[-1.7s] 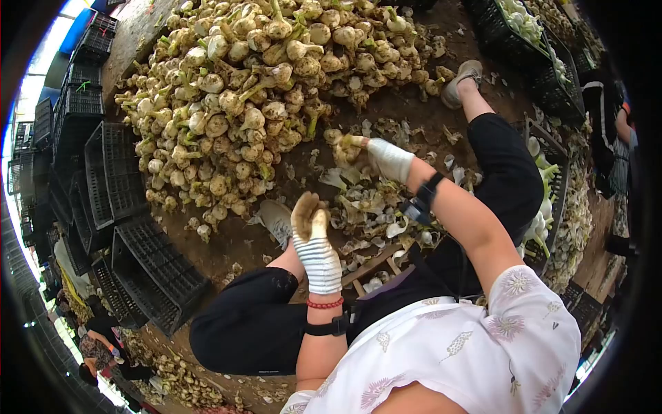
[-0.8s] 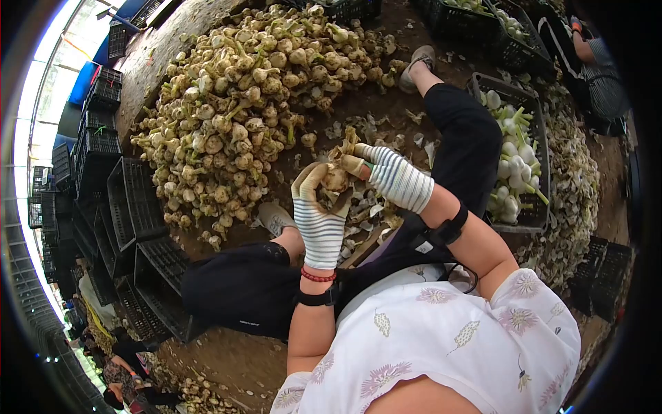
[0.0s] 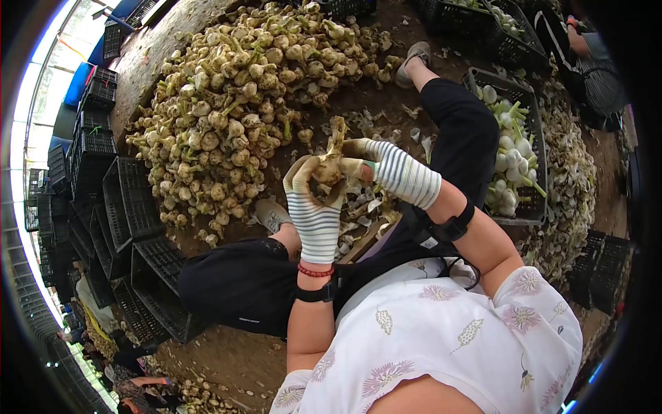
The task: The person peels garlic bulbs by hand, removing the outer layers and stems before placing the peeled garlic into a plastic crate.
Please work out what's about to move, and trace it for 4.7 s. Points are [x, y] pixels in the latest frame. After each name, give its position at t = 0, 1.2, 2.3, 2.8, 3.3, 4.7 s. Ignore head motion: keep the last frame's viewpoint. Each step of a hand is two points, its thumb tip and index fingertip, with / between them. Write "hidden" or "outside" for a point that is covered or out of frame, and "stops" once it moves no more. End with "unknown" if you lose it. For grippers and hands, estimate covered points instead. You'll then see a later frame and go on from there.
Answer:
garlic bulb with stem: [329, 168] [324, 169] [329, 161] [332, 168] [330, 166] [333, 7]
left hand: [340, 182]/[317, 159] [301, 175]/[303, 167] [326, 179]/[322, 171] [320, 184]/[320, 174] [331, 182]/[317, 172] [283, 181]/[273, 174]
right hand: [340, 165]/[335, 151] [378, 167]/[375, 153] [347, 170]/[354, 159] [364, 149]/[365, 148] [345, 178]/[339, 160] [348, 15]/[341, 13]

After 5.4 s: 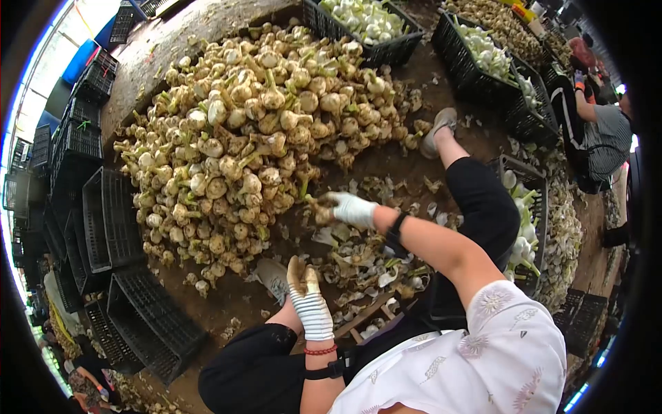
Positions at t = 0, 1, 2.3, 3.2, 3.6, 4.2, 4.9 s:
garlic bulb with stem: [323, 214] [386, 292] [394, 277] [364, 294] [376, 299] [388, 289] hidden
left hand: [310, 269]/[300, 260] [388, 303]/[369, 280] [386, 282]/[378, 275] [336, 300]/[334, 291] [374, 305]/[370, 299] [367, 299]/[367, 297] [337, 269]/[322, 257]
right hand: [326, 216]/[318, 202] [391, 277]/[375, 258] [402, 278]/[395, 263] [413, 262]/[405, 249] [389, 290]/[382, 276] [410, 292]/[401, 260] [367, 125]/[368, 120]

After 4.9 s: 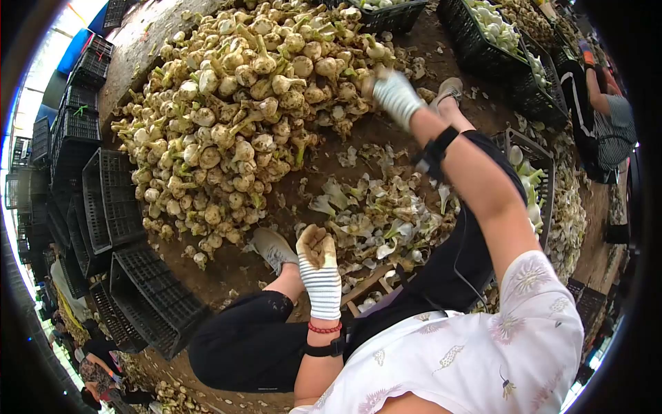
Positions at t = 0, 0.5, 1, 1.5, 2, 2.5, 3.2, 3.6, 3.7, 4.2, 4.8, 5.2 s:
garlic bulb with stem: [343, 126] [340, 140] [355, 248] [371, 268] [377, 267] [372, 260] [383, 266] [370, 271] [364, 272] [369, 275] [372, 268] [379, 262]
left hand: [329, 239]/[313, 226] [322, 234]/[316, 223] [364, 256]/[338, 233] [375, 275]/[352, 251] [341, 244]/[336, 238] [367, 257]/[369, 238] [380, 257]/[374, 244] [371, 262]/[366, 248] [368, 264]/[362, 250] [368, 268]/[365, 254] [353, 273]/[348, 264] [369, 279]/[367, 279]
right hand: [364, 89]/[365, 84] [341, 144]/[343, 139] [387, 234]/[365, 218] [381, 252]/[369, 238] [399, 262]/[386, 250] [384, 263]/[374, 251] [394, 265]/[386, 247] [382, 262]/[374, 250] [386, 254]/[378, 244] [381, 258]/[372, 248] [399, 249]/[396, 229] [395, 234]/[394, 224]

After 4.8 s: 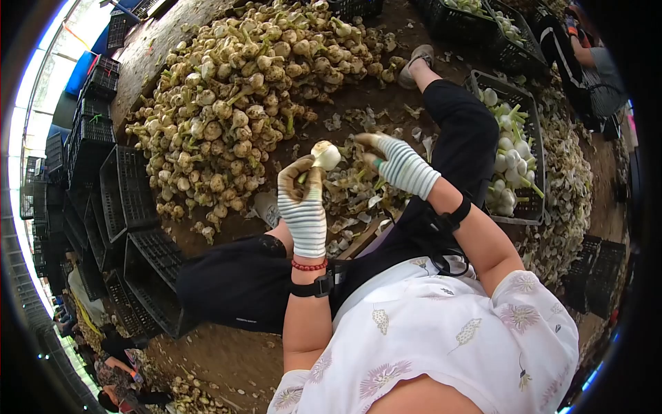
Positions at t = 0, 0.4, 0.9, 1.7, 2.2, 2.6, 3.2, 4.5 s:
garlic bulb with stem: [326, 155] [334, 153] [356, 156] hidden hidden hidden hidden hidden
garlic bulb with thick stem: hidden hidden hidden [333, 71] [308, 140] [315, 161] [322, 168] [328, 162]
left hand: [314, 168]/[309, 161] [331, 176]/[326, 172] [344, 166]/[332, 149] [317, 159]/[310, 152] [311, 149]/[295, 136] [320, 167]/[311, 151] [344, 179]/[305, 156] [300, 167]/[299, 161]
right hand: [365, 162]/[362, 147] [352, 139]/[350, 132] [359, 170]/[346, 144] [329, 75]/[340, 66] [335, 118]/[325, 114] [388, 96]/[381, 88] [329, 151]/[320, 147] [349, 164]/[343, 158]

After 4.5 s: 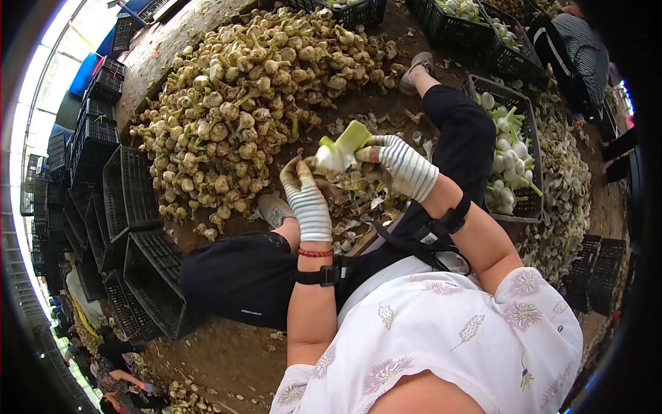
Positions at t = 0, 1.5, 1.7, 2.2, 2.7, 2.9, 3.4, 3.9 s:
garlic bulb with thick stem: [334, 157] [341, 163] [347, 156] [339, 157] [349, 156] [348, 156] [344, 157] [487, 120]
left hand: [308, 162]/[307, 157] [331, 180]/[330, 174] [340, 176]/[340, 169] [339, 180]/[344, 173] [347, 177]/[350, 170] [346, 177]/[350, 170] [322, 169]/[317, 165] [361, 156]/[351, 135]
right hand: [355, 158]/[348, 154] [386, 139]/[384, 130] [366, 157]/[368, 145] [363, 153]/[369, 151] [363, 157]/[364, 149] [363, 157]/[365, 151] [393, 156]/[390, 148] [484, 115]/[486, 111]

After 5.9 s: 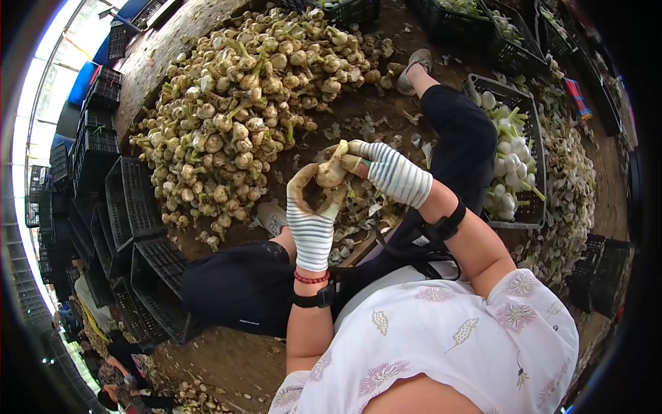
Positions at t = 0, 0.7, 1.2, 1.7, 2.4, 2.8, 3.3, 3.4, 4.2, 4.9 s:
small garlic bulb with stem: [331, 172] [336, 173] [334, 174] [331, 170] [290, 170] [292, 189] [310, 198] [307, 195] [314, 209] [312, 212]
small garlic bulb with stem: [309, 125] [309, 125] [309, 125] [309, 125] [309, 125] [302, 121] [302, 173] [309, 175] [319, 180] [325, 172]
left hand: [344, 190]/[315, 168] [330, 178]/[323, 172] [325, 182]/[322, 176] [328, 184]/[323, 173] [273, 185]/[274, 177] [276, 181]/[280, 178] [309, 181]/[295, 170] [318, 181]/[296, 165] [335, 192]/[307, 169] [312, 180]/[303, 175]
right hand: [340, 159]/[332, 159] [355, 189]/[348, 184] [370, 168]/[367, 157] [350, 165]/[352, 157] [353, 181]/[343, 178] [301, 125]/[309, 120] [306, 164]/[306, 162] [319, 159]/[313, 158] [329, 172]/[325, 163] [344, 180]/[338, 173]

